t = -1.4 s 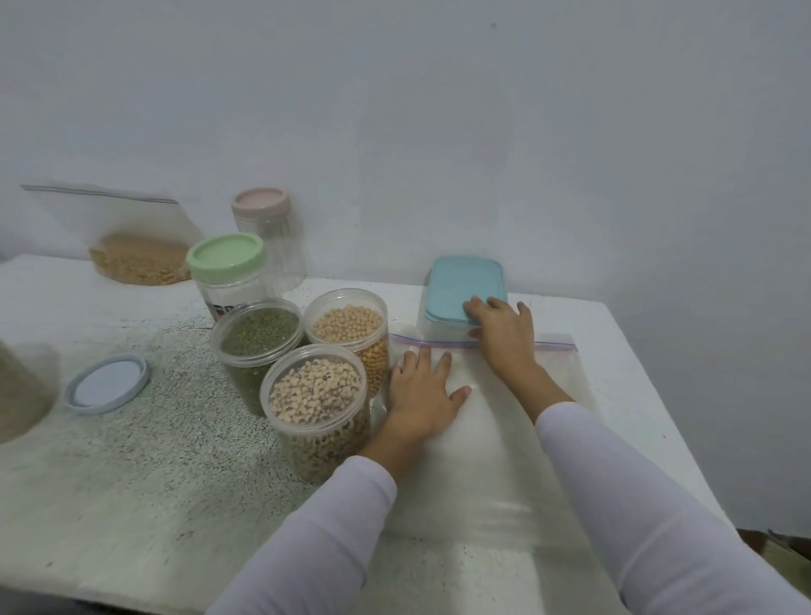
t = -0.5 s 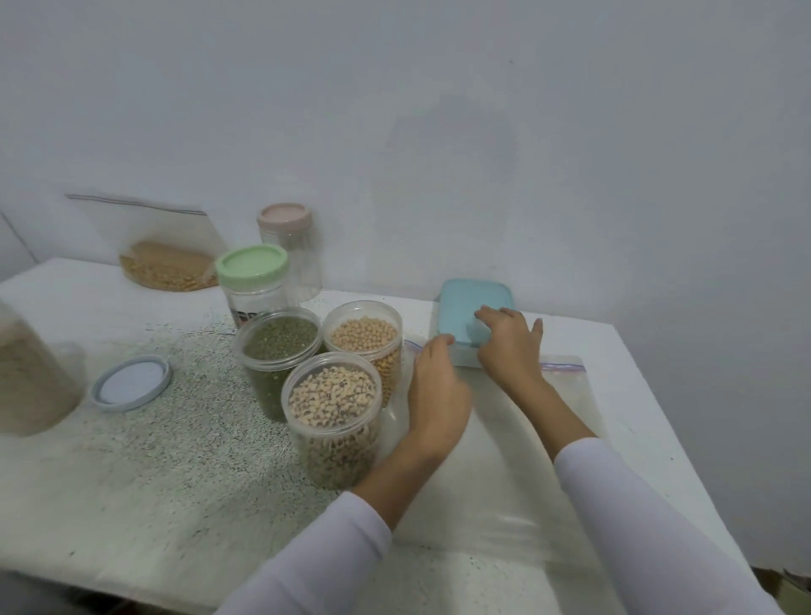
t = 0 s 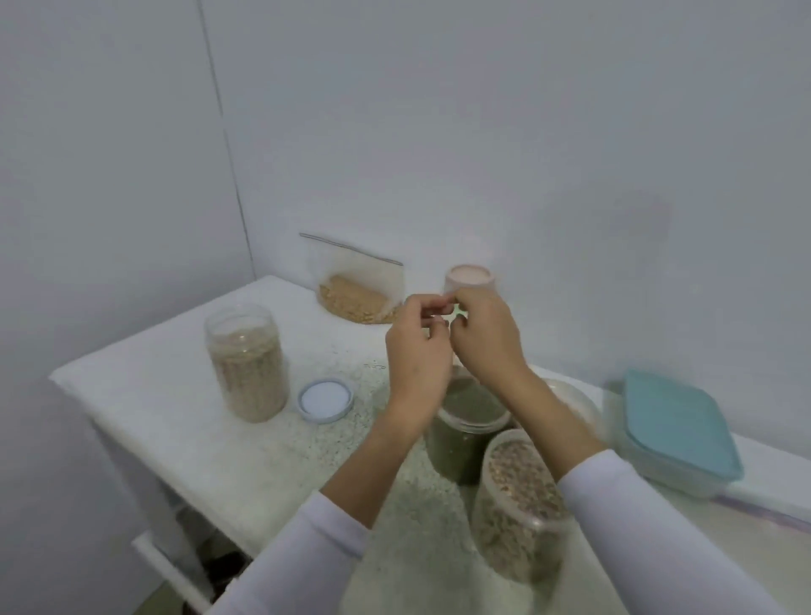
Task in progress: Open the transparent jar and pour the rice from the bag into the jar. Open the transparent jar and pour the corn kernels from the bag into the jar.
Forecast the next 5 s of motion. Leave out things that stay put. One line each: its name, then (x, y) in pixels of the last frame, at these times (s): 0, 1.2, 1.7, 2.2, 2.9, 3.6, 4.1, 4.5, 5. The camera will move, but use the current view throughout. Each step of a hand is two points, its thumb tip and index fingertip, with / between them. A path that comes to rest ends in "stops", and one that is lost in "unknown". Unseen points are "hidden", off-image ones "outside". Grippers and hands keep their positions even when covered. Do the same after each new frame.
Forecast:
light blue jar lid: (326, 401) (234, 323) (231, 325) (221, 331) (211, 326) (375, 338) (392, 340) stops
clear jar of rice: (248, 364) (254, 381) (246, 381) (249, 389) (244, 389) (373, 391) (380, 383) stops
pink jar lid: (470, 276) (470, 276) (470, 276) (470, 276) (470, 276) (470, 276) (447, 279) (465, 280) (370, 298)
clear jar for corn: (456, 313) (456, 313) (456, 313) (456, 313) (456, 313) (456, 313) (440, 310) (461, 317) (376, 343)
left hand: (435, 317)/(449, 300) (215, 303)/(239, 307) (211, 331)/(237, 311) (230, 376)/(239, 317) (235, 372)/(238, 321) (385, 386)/(382, 323) (344, 357)/(358, 330) (327, 331)/(335, 331) (325, 327)/(316, 311)
right hand: (461, 319)/(437, 306) (221, 330)/(237, 306) (221, 339)/(247, 317) (212, 358)/(196, 304) (180, 332)/(188, 311) (350, 349)/(345, 322) (403, 275)/(417, 266) (426, 276)/(458, 264) (325, 294)/(357, 284)

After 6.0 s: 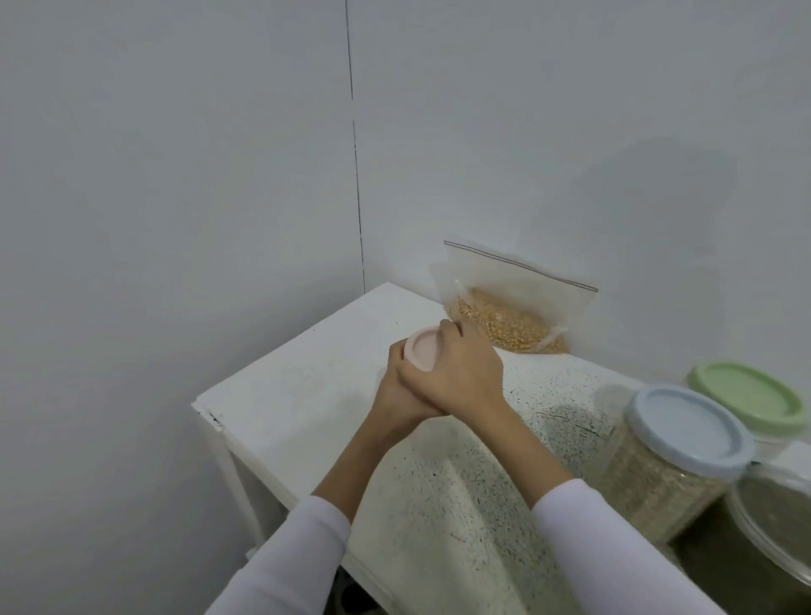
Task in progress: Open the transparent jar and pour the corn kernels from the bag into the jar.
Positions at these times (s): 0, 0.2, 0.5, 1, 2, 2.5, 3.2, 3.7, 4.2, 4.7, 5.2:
pink jar lid: (428, 349) (433, 350) (444, 353) (441, 353) (501, 312) (507, 465) (510, 474) stops
clear jar for corn: (437, 429) (437, 429) (439, 413) (436, 414) (438, 406) (438, 405) (432, 408) (441, 404) stops
zip bag of corn kernels: (516, 301) (516, 301) (516, 301) (516, 301) (516, 301) (516, 301) (516, 301) (510, 301) (492, 293) (438, 301) (440, 311)
left hand: (464, 406)/(424, 343) (457, 410)/(424, 342) (459, 406)/(422, 342) (457, 411)/(421, 346) (452, 425)/(421, 353) (451, 425)/(425, 352) (429, 410)/(411, 340) (396, 305)/(406, 314) (404, 272)/(416, 282) (409, 236)/(414, 260) (415, 257)/(422, 269)
right hand: (400, 345)/(438, 324) (399, 366)/(430, 316) (478, 363)/(502, 328) (440, 375)/(471, 321) (484, 291)/(480, 292) (504, 438)/(494, 436) (534, 353)/(515, 348) (532, 262)/(530, 250) (478, 246)/(481, 249) (416, 252)/(424, 258) (414, 267)/(442, 267)

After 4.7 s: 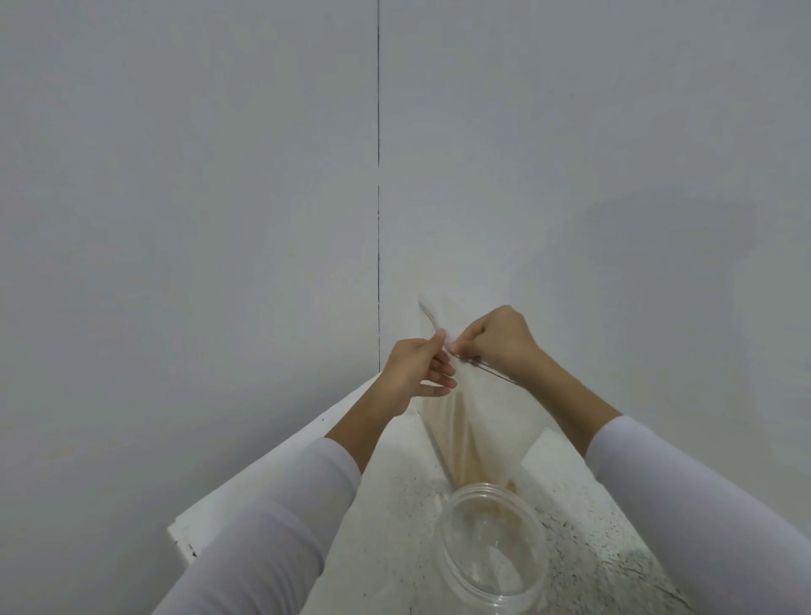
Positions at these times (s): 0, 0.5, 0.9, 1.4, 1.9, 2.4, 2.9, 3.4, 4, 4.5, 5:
zip bag of corn kernels: (476, 408) (493, 434) (495, 445) (493, 450) (500, 457) (496, 444) (490, 438) (494, 418) (524, 452) (503, 436) (500, 436)
left hand: (444, 331)/(450, 361) (450, 355)/(460, 373) (452, 359)/(458, 383) (451, 372)/(461, 390) (454, 377)/(459, 394) (439, 376)/(441, 381) (437, 378)/(434, 378) (375, 363)/(369, 354) (455, 358)/(452, 320) (422, 332)/(439, 336) (356, 310)/(364, 313)
right hand: (453, 351)/(463, 359) (451, 372)/(486, 376) (463, 368)/(464, 380) (453, 369)/(455, 383) (463, 386)/(472, 383) (480, 372)/(481, 375) (479, 371)/(481, 373) (557, 330)/(570, 329) (515, 326)/(518, 330) (498, 401)/(504, 415) (573, 330)/(584, 351)

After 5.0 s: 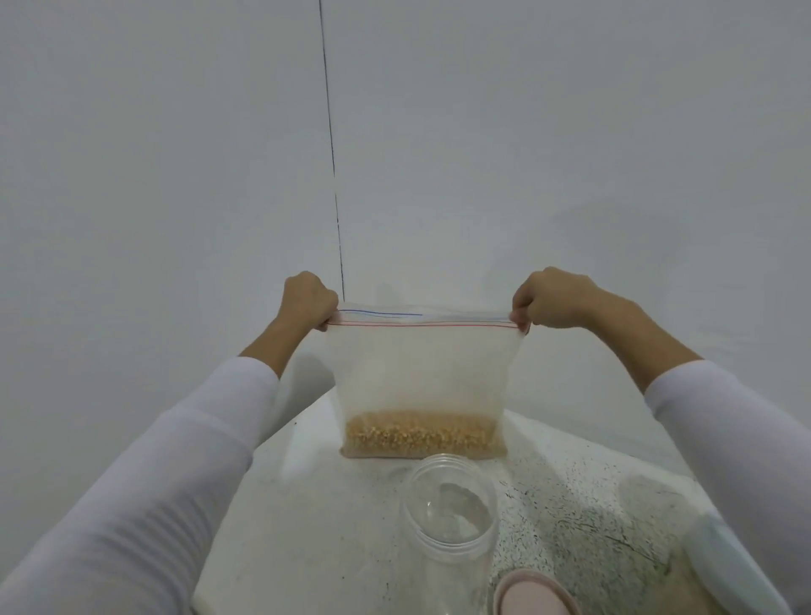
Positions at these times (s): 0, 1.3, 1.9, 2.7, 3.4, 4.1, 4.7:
zip bag of corn kernels: (424, 384) (426, 392) (392, 317) (369, 297) (341, 307) (310, 330) (300, 362)
left hand: (318, 311)/(325, 313) (331, 306)/(315, 297) (306, 347)/(343, 334) (284, 282)/(293, 288) (251, 271)/(248, 272) (204, 259)/(187, 255) (163, 258)/(146, 260)
right hand: (514, 313)/(524, 330) (384, 338)/(398, 347) (362, 213)/(371, 230) (379, 216)/(388, 210) (372, 209)/(383, 215) (384, 228)/(393, 239) (397, 255)/(400, 266)

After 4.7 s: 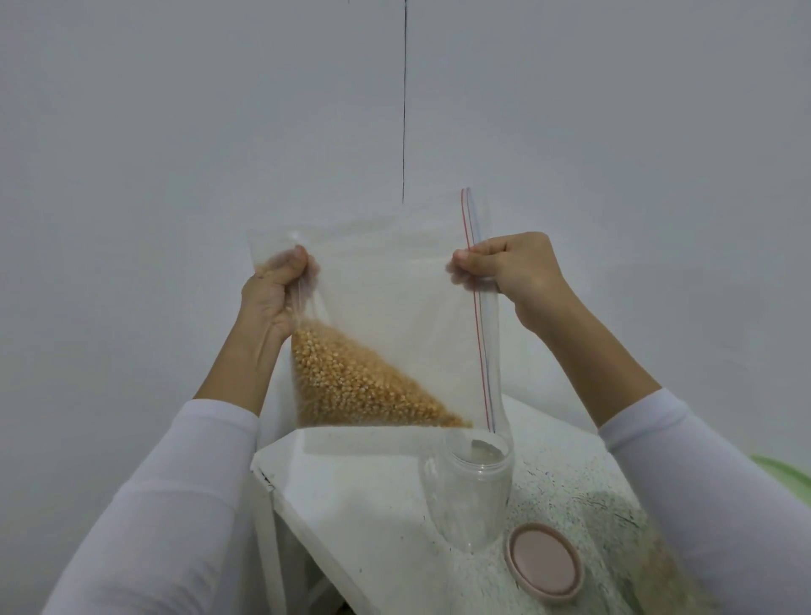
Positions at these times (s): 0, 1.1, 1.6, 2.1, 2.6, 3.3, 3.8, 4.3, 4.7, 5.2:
zip bag of corn kernels: (387, 322) (397, 323) (400, 323) (401, 323) (409, 321) (408, 318) (405, 318) stops
left hand: (307, 253)/(301, 253) (329, 230)/(327, 228) (332, 223)/(331, 220) (338, 224)/(334, 220) (347, 216)/(341, 211) (347, 220)/(339, 218) (343, 217)/(334, 213) (337, 217)/(328, 216) stops
right hand: (455, 256)/(456, 263) (487, 279)/(486, 280) (487, 286)/(491, 281) (487, 288)/(497, 285) (496, 282)/(505, 279) (498, 280)/(503, 278) (495, 280)/(501, 280) (490, 277)/(497, 278) (492, 270)/(498, 270) (487, 280)/(492, 277)

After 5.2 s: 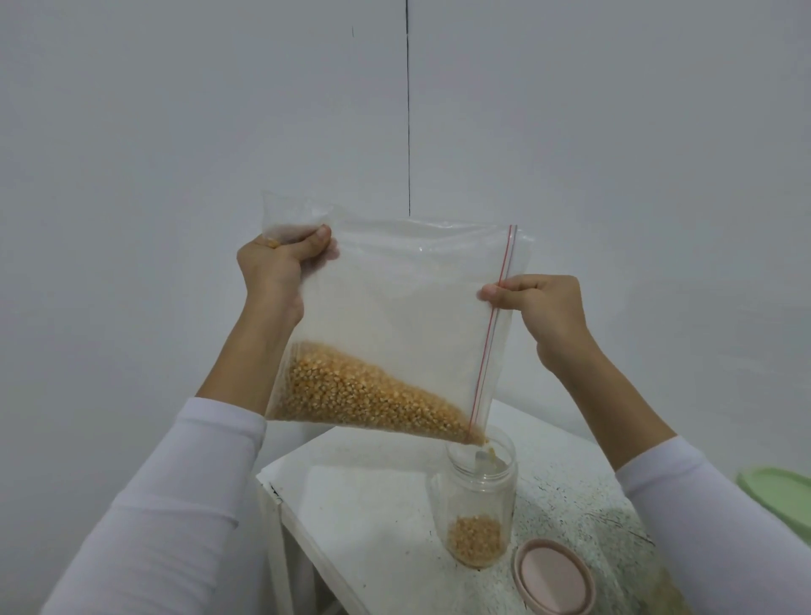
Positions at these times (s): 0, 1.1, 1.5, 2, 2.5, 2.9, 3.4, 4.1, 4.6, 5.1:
left hand: (332, 237)/(322, 233) (322, 223)/(313, 220) (324, 228)/(313, 225) (324, 226)/(313, 223) (323, 231)/(312, 227) (327, 226)/(315, 224) (327, 232)/(316, 229) (339, 232)/(328, 231) (342, 231)/(332, 230) (347, 230)/(339, 227)

